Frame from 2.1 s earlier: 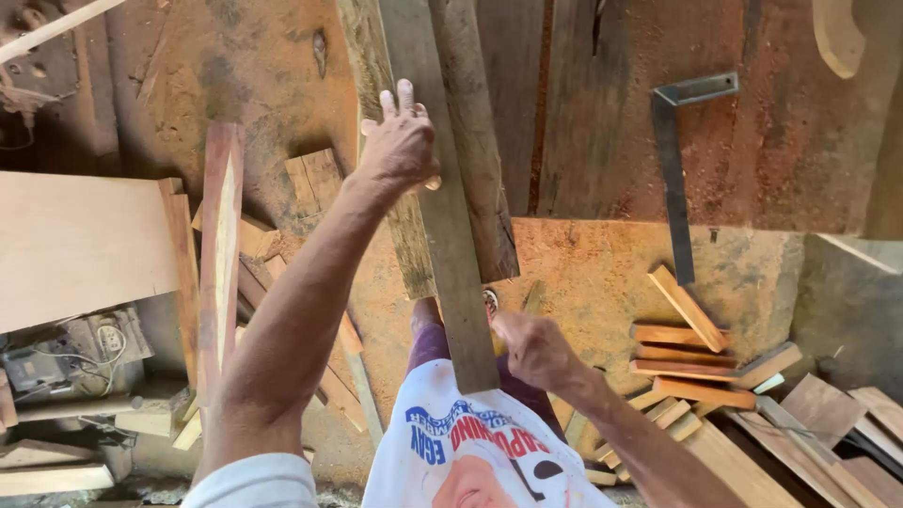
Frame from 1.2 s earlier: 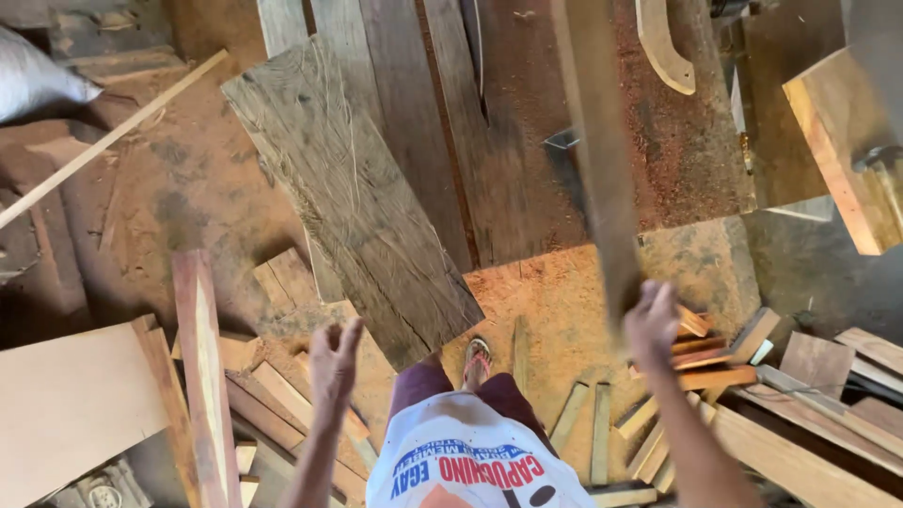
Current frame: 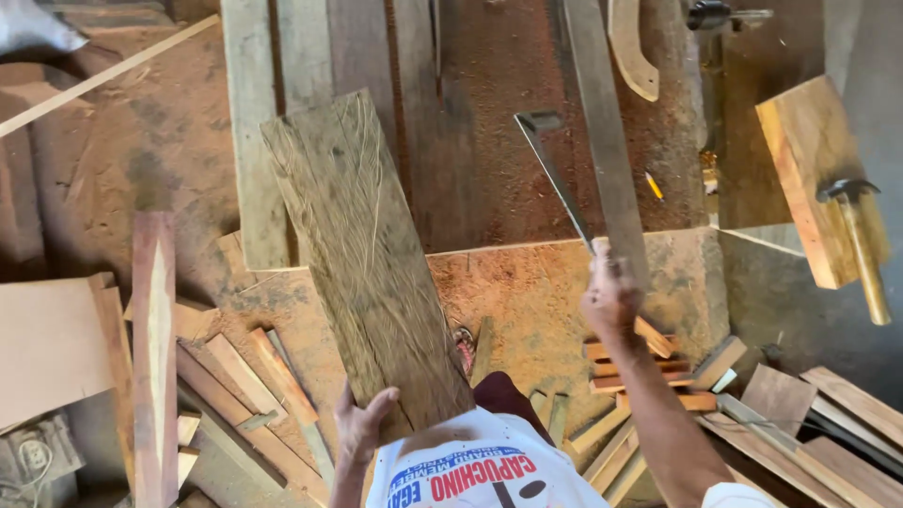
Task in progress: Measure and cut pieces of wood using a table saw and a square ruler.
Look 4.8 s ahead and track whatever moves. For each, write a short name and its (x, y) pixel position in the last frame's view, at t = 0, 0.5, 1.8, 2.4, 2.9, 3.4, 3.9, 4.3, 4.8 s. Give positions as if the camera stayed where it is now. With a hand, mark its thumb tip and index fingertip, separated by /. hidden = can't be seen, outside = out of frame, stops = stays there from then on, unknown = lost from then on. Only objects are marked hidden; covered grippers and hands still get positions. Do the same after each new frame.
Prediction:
wide weathered wooden board: (367, 261) (395, 285) (448, 244) (441, 236) (443, 230) (441, 219) (441, 207) (437, 195) (430, 180)
metal square ruler: (553, 176) (565, 160) stops
left hand: (393, 393)/(376, 371) (418, 410)/(395, 380) (430, 342)/(408, 317) (422, 333)/(407, 311) (424, 329)/(406, 305) (427, 323)/(402, 300) (429, 319)/(397, 297) (432, 308)/(393, 289) (428, 295)/(394, 280)
right hand: (600, 268)/(602, 242) (585, 233)/(594, 211) (507, 349)/(511, 321) (499, 343)/(508, 318) (500, 339)/(507, 314) (502, 334)/(511, 310) (501, 331)/(510, 307) (503, 319)/(510, 298) (501, 306)/(508, 287)

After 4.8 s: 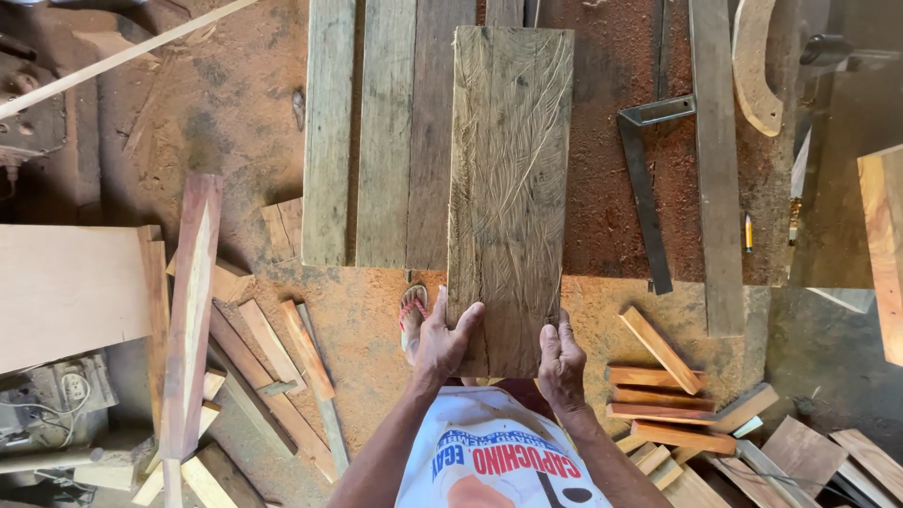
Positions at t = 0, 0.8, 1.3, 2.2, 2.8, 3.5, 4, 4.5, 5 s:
wide weathered wooden board: (508, 198) (512, 189) (512, 188) (514, 162) (513, 151) (515, 131) (515, 121) (516, 108) (518, 97)
left hand: (480, 310)/(442, 286) (491, 347)/(438, 279) (485, 366)/(465, 286) (480, 346)/(464, 258) (475, 333)/(464, 243) (475, 319)/(465, 227) (478, 305)/(466, 211) (480, 290)/(469, 193) (478, 272)/(469, 182)
right hand: (550, 329)/(559, 308) (555, 326)/(573, 305) (560, 323)/(570, 298) (560, 296)/(569, 273) (559, 283)/(567, 261) (559, 268)/(568, 248) (560, 254)/(570, 235) (563, 238)/(571, 219) (566, 225)/(573, 206)

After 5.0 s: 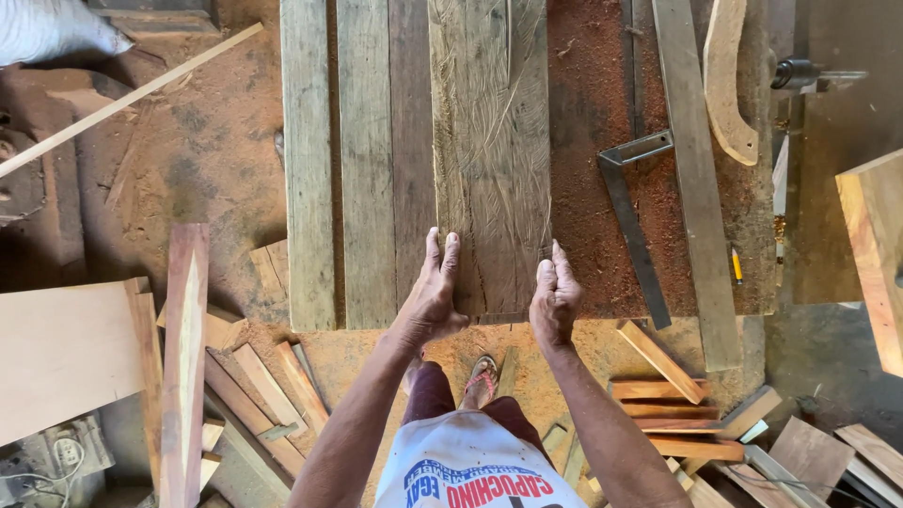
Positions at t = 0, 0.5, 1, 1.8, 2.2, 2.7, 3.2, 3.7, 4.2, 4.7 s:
wide weathered wooden board: (491, 141) (490, 129) (488, 116) (489, 95) (488, 95) (496, 78) (486, 72) (488, 51) (486, 47) (490, 39)
left hand: (464, 319)/(448, 231) (460, 307)/(449, 218) (461, 299)/(448, 206) (459, 275)/(451, 183) (459, 261)/(448, 176) (448, 256)/(451, 176) (448, 233)/(451, 153) (446, 214)/(453, 132) (450, 202)/(452, 117) (448, 186)/(452, 105)
right hand: (549, 263)/(554, 243) (549, 249)/(554, 228) (547, 237)/(553, 218) (548, 216)/(554, 196) (547, 207)/(558, 186) (542, 248)/(553, 202) (551, 227)/(547, 179) (554, 213)/(547, 161) (555, 198)/(544, 147) (545, 185)/(549, 130)

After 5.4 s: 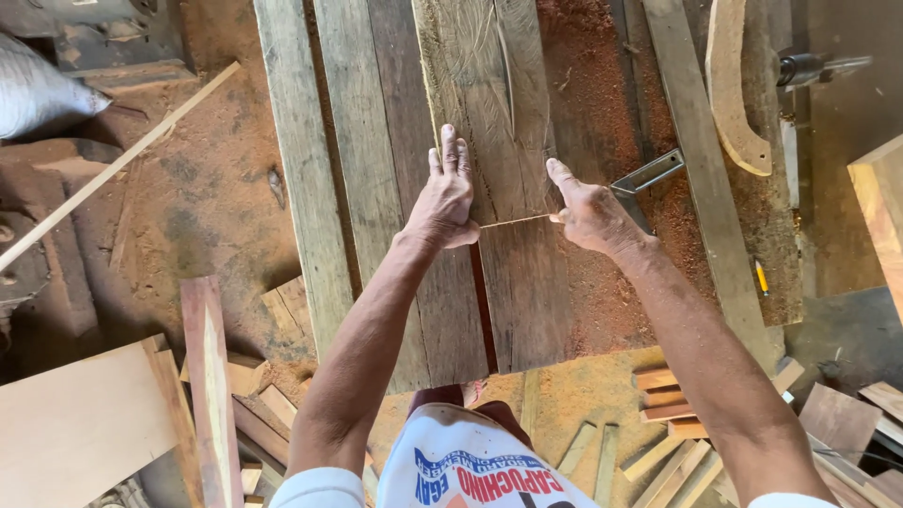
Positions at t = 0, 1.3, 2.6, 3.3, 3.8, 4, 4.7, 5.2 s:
wide weathered wooden board: (484, 78) (482, 62) (433, 76) (373, 40) (362, 156) (367, 249) (381, 272) (385, 299)
narrow sawn wood strip: hidden hidden (563, 89) (593, 49) (599, 149) (582, 243) (573, 258) (575, 295)
left hand: (454, 223)/(454, 141) (449, 191)/(448, 106) (399, 154)/(410, 77) (386, 115)/(337, 48) (378, 337)/(306, 276) (388, 400)/(310, 360) (412, 395)/(321, 373) outside
right hand: (562, 208)/(555, 157) (557, 176)/(549, 120) (601, 132)/(599, 93) (590, 91)/(641, 45) (607, 276)/(592, 268) (596, 386)/(582, 367) (569, 368)/(607, 343) (598, 367)/(593, 329)

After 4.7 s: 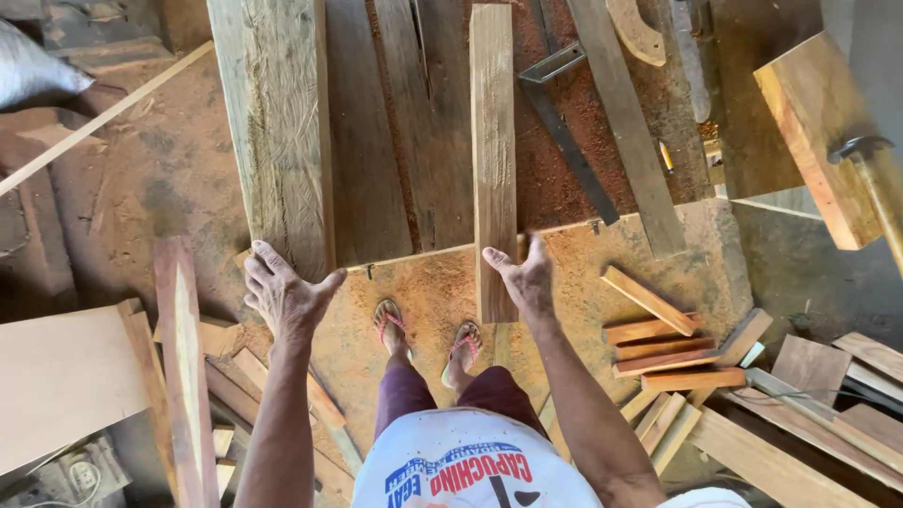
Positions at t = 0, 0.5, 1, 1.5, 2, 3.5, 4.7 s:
wide weathered wooden board: (286, 120) (290, 144) (290, 144) (290, 144) (290, 144) (247, 137) (275, 160)
narrow sawn wood strip: (494, 162) (503, 203) (515, 222) (518, 215) (526, 227) (553, 291) (553, 291)
left hand: (341, 275)/(251, 243) (447, 481)/(442, 476) unknown
right hand: (486, 247)/(529, 235) (518, 250)/(517, 225) (559, 254)/(498, 251) (560, 255)/(500, 260) (560, 264)/(495, 268) (548, 405)/(550, 404) (565, 216)/(570, 207)

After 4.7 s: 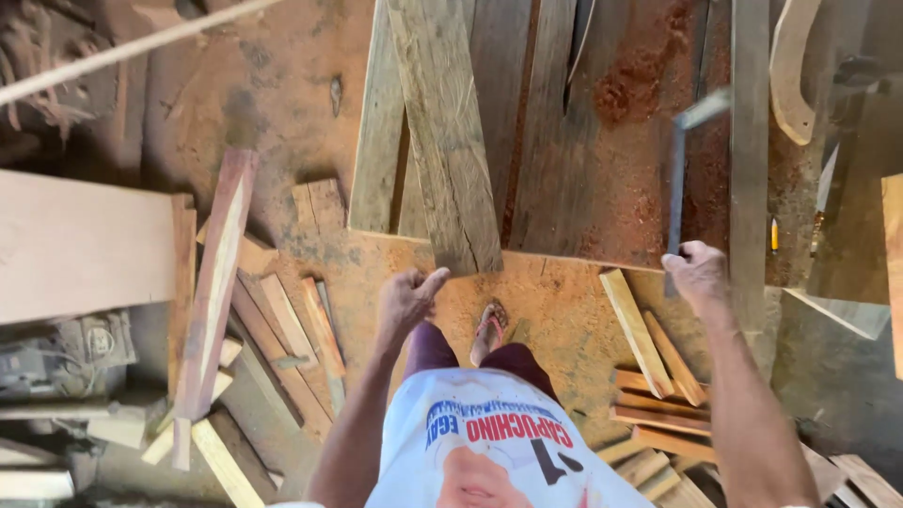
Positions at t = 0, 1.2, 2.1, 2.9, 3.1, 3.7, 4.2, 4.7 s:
metal square ruler: (676, 183) (327, 250) (294, 254) (323, 244) (322, 236) (321, 240) (314, 244) (311, 247)
short yellow pencil: (773, 234) (773, 234) (773, 234) (700, 233) (649, 235) (498, 239) (494, 239) (489, 235)
left hand: (446, 277)/(436, 297) (417, 234)/(411, 229) (411, 231)/(405, 235) (416, 223)/(420, 213) stops
right hand: (668, 262)/(675, 254) (492, 246)/(497, 222) (650, 261)/(644, 261) (693, 244)/(697, 225) (589, 262)/(582, 257) (501, 246)/(501, 241) (499, 242)/(501, 235) (494, 240)/(495, 233)

